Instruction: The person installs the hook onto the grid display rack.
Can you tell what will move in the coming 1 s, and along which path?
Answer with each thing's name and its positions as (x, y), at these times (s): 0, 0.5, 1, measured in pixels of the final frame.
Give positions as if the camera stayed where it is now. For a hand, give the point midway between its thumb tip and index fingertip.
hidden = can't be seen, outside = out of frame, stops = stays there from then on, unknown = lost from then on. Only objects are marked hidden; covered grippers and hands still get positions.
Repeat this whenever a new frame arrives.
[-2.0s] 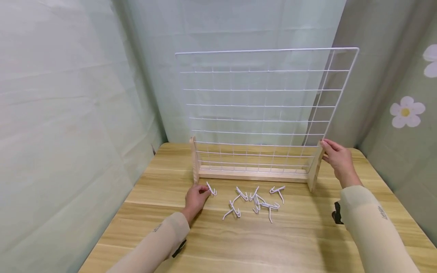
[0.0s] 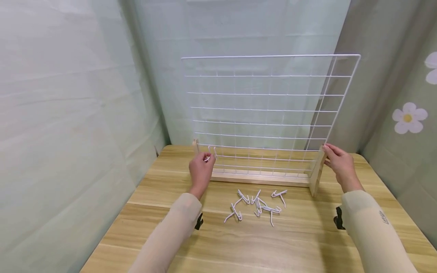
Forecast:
white metal hook: (211, 155) (211, 142) (209, 131)
left hand: (205, 156) (204, 143) (203, 132)

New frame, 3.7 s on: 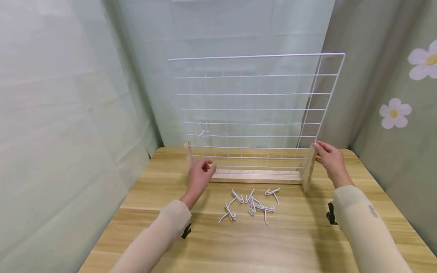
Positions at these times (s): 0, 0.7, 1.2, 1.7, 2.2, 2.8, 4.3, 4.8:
white metal hook: (229, 212) (229, 212) (229, 212) (229, 212) (229, 212) (230, 212) (221, 180) (221, 164)
left hand: (206, 165) (210, 189) (216, 207) (218, 213) (219, 215) (221, 215) (213, 183) (214, 167)

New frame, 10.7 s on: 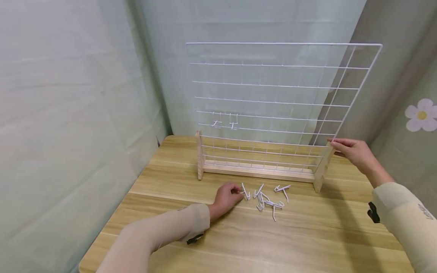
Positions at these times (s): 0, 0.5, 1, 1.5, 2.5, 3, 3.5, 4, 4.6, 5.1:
white metal hook: (244, 192) (244, 192) (244, 192) (244, 191) (237, 180) (231, 174) (224, 164) (220, 157) (217, 144) (217, 144)
left hand: (235, 195) (236, 196) (235, 195) (235, 194) (229, 183) (225, 176) (218, 166) (214, 159) (210, 147) (211, 146)

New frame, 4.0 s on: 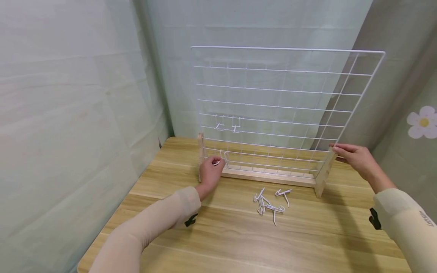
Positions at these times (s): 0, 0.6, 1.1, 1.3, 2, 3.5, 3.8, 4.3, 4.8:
white metal hook: (222, 159) (218, 146) stops
left hand: (215, 161) (212, 149) (212, 148) (212, 148) (213, 150) (230, 169) (235, 173) (245, 185) (253, 188)

